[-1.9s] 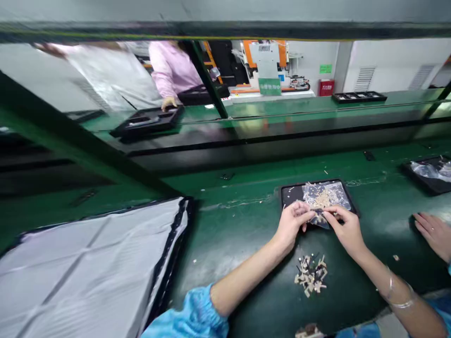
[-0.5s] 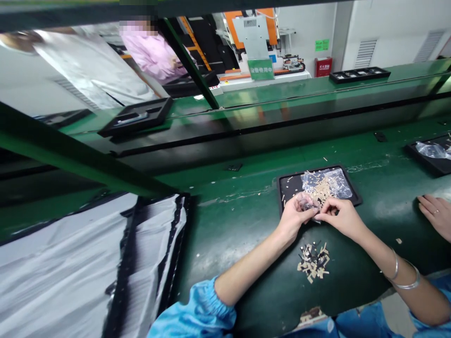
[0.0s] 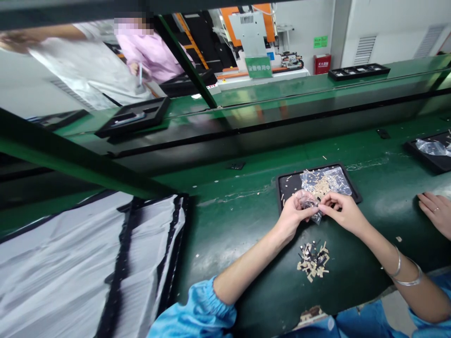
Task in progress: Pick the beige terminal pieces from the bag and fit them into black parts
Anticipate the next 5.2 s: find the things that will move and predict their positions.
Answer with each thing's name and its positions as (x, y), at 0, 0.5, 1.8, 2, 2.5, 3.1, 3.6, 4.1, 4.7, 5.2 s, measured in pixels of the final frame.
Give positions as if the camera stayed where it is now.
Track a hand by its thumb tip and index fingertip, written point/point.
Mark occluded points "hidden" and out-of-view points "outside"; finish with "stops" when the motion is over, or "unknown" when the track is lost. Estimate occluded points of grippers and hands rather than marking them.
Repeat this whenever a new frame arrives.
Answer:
small clear plastic bag: (314, 208) (312, 209) (311, 209) (313, 206) (311, 207) (316, 210) (323, 203) (316, 204) (322, 208) (333, 222)
left hand: (322, 208)/(312, 200) (316, 210)/(310, 206) (322, 210)/(313, 205) (322, 208)/(314, 203) (321, 206)/(309, 203) (321, 210)/(313, 204) (322, 214)/(318, 199) (322, 208)/(317, 199) (325, 218)/(321, 213) (334, 226)/(334, 214)
right hand: (320, 205)/(322, 209) (322, 209)/(324, 218) (323, 208)/(324, 216) (322, 207)/(322, 216) (320, 206)/(323, 214) (324, 205)/(326, 212) (331, 198)/(333, 205) (325, 206)/(327, 207) (336, 213)/(336, 219) (343, 222)/(347, 220)

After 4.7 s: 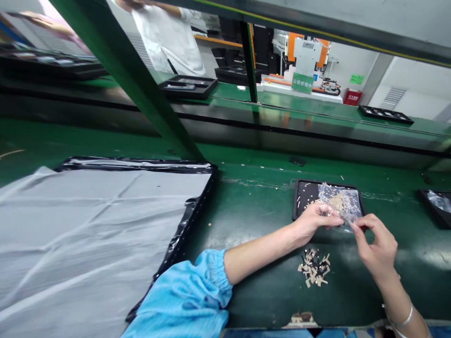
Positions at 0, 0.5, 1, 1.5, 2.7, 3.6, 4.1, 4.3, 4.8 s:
small clear plastic bag: (342, 219) (347, 235) (346, 244) (350, 246) (349, 252) (348, 245) (344, 238) (346, 236) (350, 238)
left hand: (347, 226)/(340, 223) (352, 236)/(349, 228) (352, 247)/(351, 238) (355, 250)/(347, 247) (360, 261)/(350, 251) (355, 251)/(348, 239) (351, 244)/(350, 238) (353, 246)/(351, 240) (346, 231)/(342, 234)
right hand: (353, 227)/(353, 232) (356, 239)/(358, 239) (360, 240)/(358, 243) (365, 241)/(364, 242) (361, 245)/(361, 245) (363, 243)/(363, 245) (351, 239)/(351, 243) (352, 238)/(351, 242) (372, 243)/(363, 243)

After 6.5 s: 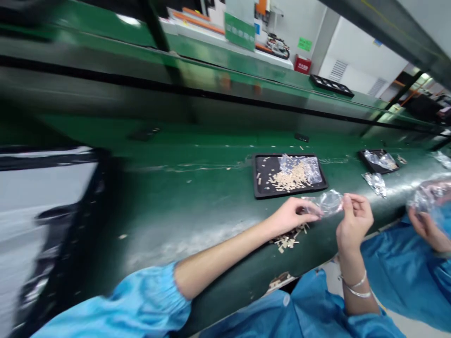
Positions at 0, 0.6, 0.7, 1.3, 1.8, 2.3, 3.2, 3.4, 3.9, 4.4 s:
small clear plastic bag: (327, 203) (334, 201) (338, 201) (333, 205) (327, 210) (342, 202) (341, 201) (340, 202) (334, 202) (320, 199)
left hand: (323, 221)/(325, 216) (316, 216)/(303, 221) (316, 214)/(299, 220) (325, 215)/(318, 220) (325, 217)/(316, 223) (318, 228)/(313, 228) (308, 205)/(317, 205) (308, 207)/(311, 206) (301, 214)/(303, 212) (308, 190)/(308, 198)
right hand: (346, 196)/(346, 197) (361, 195)/(361, 197) (363, 195)/(363, 198) (356, 197)/(358, 199) (348, 197)/(349, 199) (367, 195)/(370, 198) (366, 194)/(369, 196) (365, 194)/(369, 196) (359, 193)/(361, 195) (335, 198)/(334, 190)

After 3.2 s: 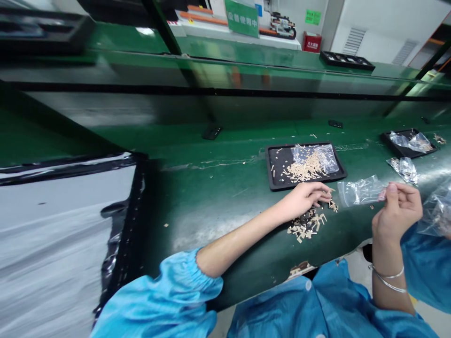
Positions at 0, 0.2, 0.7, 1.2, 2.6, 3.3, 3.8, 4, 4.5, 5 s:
small clear plastic bag: (361, 192) (359, 192) (352, 192) (336, 189) (330, 153) (306, 154) (318, 153) (317, 154) (302, 154) (299, 157)
left hand: (323, 195)/(334, 195) (323, 197)/(326, 196) (317, 205)/(318, 203) (322, 181)/(323, 189) (302, 174)/(308, 166) (296, 169)/(302, 162) (258, 153)/(261, 142) (261, 153)/(263, 144) (262, 152)/(265, 144) (269, 153)/(274, 146)
right hand: (391, 183)/(394, 186) (390, 183)/(394, 185) (382, 182)/(384, 184) (353, 188)/(352, 179) (343, 149)/(347, 146) (308, 151)/(308, 149) (317, 166)/(318, 168) (315, 168)/(316, 164) (309, 156)/(304, 156) (284, 173)/(278, 163)

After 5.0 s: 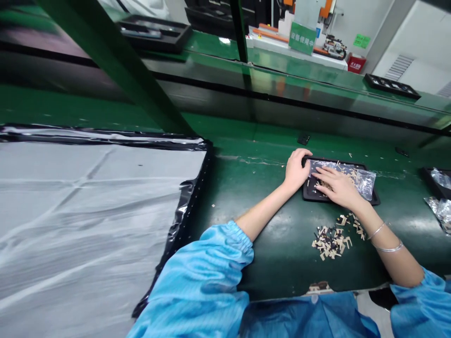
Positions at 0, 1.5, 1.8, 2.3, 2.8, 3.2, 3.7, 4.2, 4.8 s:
small beige terminal piece: hidden hidden hidden hidden hidden hidden hidden (354, 205) (346, 188)
left hand: (307, 162)/(313, 157) (337, 224)/(340, 225) (342, 224)/(345, 228) (359, 214)/(357, 220) (327, 243)/(341, 235) (332, 218)/(336, 226) (339, 223)/(338, 227) (355, 203)/(348, 214) (349, 190)/(346, 194)
right hand: (317, 185)/(313, 174) (350, 227)/(344, 228) (362, 225)/(357, 225) (346, 227)/(343, 221) (358, 232)/(354, 229) (363, 229)/(359, 230) (348, 225)/(346, 227) (359, 210)/(353, 210) (347, 192)/(345, 189)

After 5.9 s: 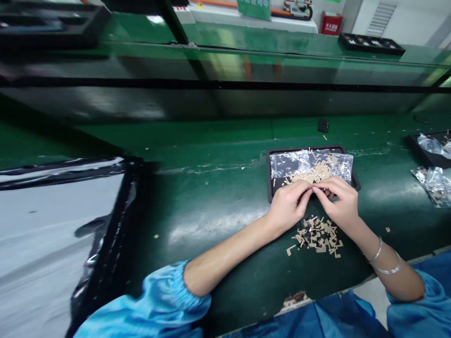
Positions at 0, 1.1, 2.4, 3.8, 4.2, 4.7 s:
flat black plastic part: (323, 125) (323, 125) (323, 125) (349, 119) (338, 137) (324, 187)
small beige terminal piece: (312, 186) (314, 187) (330, 180) (389, 164) (363, 167) (335, 180)
left hand: (312, 190)/(317, 194) (312, 190)/(314, 197) (330, 152)/(325, 157) (350, 126)/(347, 123) (339, 131)/(330, 133) (333, 184)/(319, 180)
right hand: (319, 188)/(313, 190) (317, 191)/(314, 192) (332, 182)/(332, 186) (386, 170)/(390, 171) (364, 169)/(363, 171) (336, 179)/(338, 183)

